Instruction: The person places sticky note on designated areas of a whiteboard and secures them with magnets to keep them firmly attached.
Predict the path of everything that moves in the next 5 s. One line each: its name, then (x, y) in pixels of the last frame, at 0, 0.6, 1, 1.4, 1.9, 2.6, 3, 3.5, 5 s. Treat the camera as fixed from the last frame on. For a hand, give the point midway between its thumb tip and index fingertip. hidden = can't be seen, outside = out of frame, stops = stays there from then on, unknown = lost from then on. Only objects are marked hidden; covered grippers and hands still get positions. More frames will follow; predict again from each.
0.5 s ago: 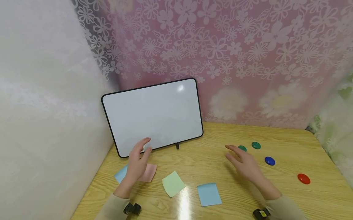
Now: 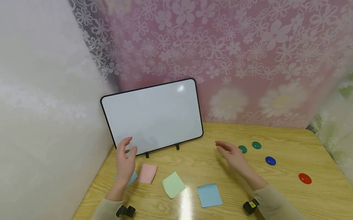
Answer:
black-framed whiteboard: (154, 117) (154, 117) (154, 117) (154, 117) (154, 119) (154, 119) (157, 119) (166, 118) (188, 117)
left hand: (138, 142) (125, 142) (119, 143) (119, 142) (119, 144) (119, 145) (121, 144) (128, 140) (147, 130)
right hand: (220, 144) (212, 134) (209, 123) (205, 117) (205, 119) (205, 120) (208, 122) (217, 125) (236, 134)

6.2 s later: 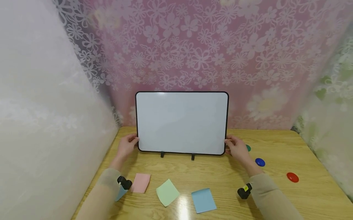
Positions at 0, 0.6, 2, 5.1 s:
left hand: (142, 136) (138, 141) (125, 175) (121, 184)
right hand: (229, 138) (228, 139) (277, 155) (291, 177)

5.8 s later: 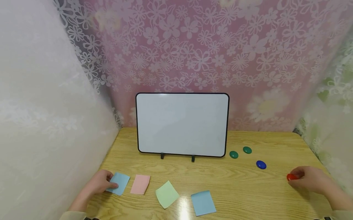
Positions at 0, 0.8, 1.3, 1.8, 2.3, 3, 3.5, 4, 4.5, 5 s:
blue sticky note: (118, 184) (118, 175) (124, 168) (131, 162) (142, 155) (153, 150) (157, 149) (158, 147) (158, 146) (159, 142)
red round magnet: (291, 177) (287, 171) (282, 163) (274, 158) (262, 153) (247, 146) (234, 143) (221, 142) (209, 146) (196, 142)
left hand: (121, 183) (121, 175) (127, 169) (135, 163) (145, 155) (155, 153) (159, 149) (160, 147) (159, 146) (160, 142)
right hand: (292, 179) (287, 171) (283, 162) (275, 158) (262, 154) (249, 146) (236, 143) (223, 143) (211, 146) (198, 143)

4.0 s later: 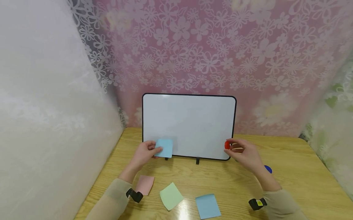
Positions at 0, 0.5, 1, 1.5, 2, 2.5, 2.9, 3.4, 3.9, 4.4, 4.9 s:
blue sticky note: (164, 148) (163, 147) (164, 143) (166, 137) (167, 133) (165, 124) (164, 119) (163, 113) (162, 110) stops
red round magnet: (227, 145) (215, 148) (202, 144) (194, 135) (187, 123) (177, 117) (172, 111) (166, 105) (162, 102) stops
left hand: (165, 148) (165, 147) (165, 143) (166, 137) (168, 131) (165, 123) (164, 117) (162, 110) (161, 108) (160, 108) (158, 108)
right hand: (229, 146) (217, 149) (204, 145) (196, 137) (189, 124) (179, 118) (174, 112) (168, 106) (166, 102) stops

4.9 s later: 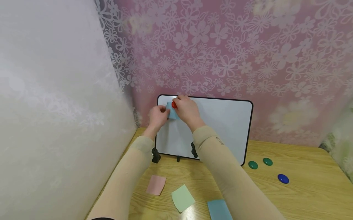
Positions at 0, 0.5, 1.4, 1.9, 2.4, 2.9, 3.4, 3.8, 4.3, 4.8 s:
left hand: (173, 110) (173, 110) (172, 112) (171, 120) (171, 125) (177, 136) (185, 149) (190, 157) (187, 165) (172, 175)
right hand: (178, 104) (178, 104) (180, 106) (183, 111) (188, 122) (192, 134) (198, 146) (205, 150) (220, 155) (252, 162)

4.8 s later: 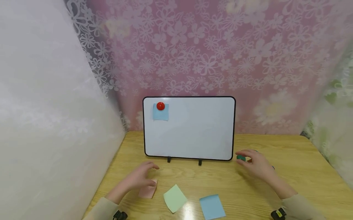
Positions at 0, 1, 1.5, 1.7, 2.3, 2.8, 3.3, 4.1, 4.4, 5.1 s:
left hand: (162, 176) (153, 185) (153, 184) (153, 184) (153, 184) (153, 184) (153, 183) stops
right hand: (239, 156) (272, 166) stops

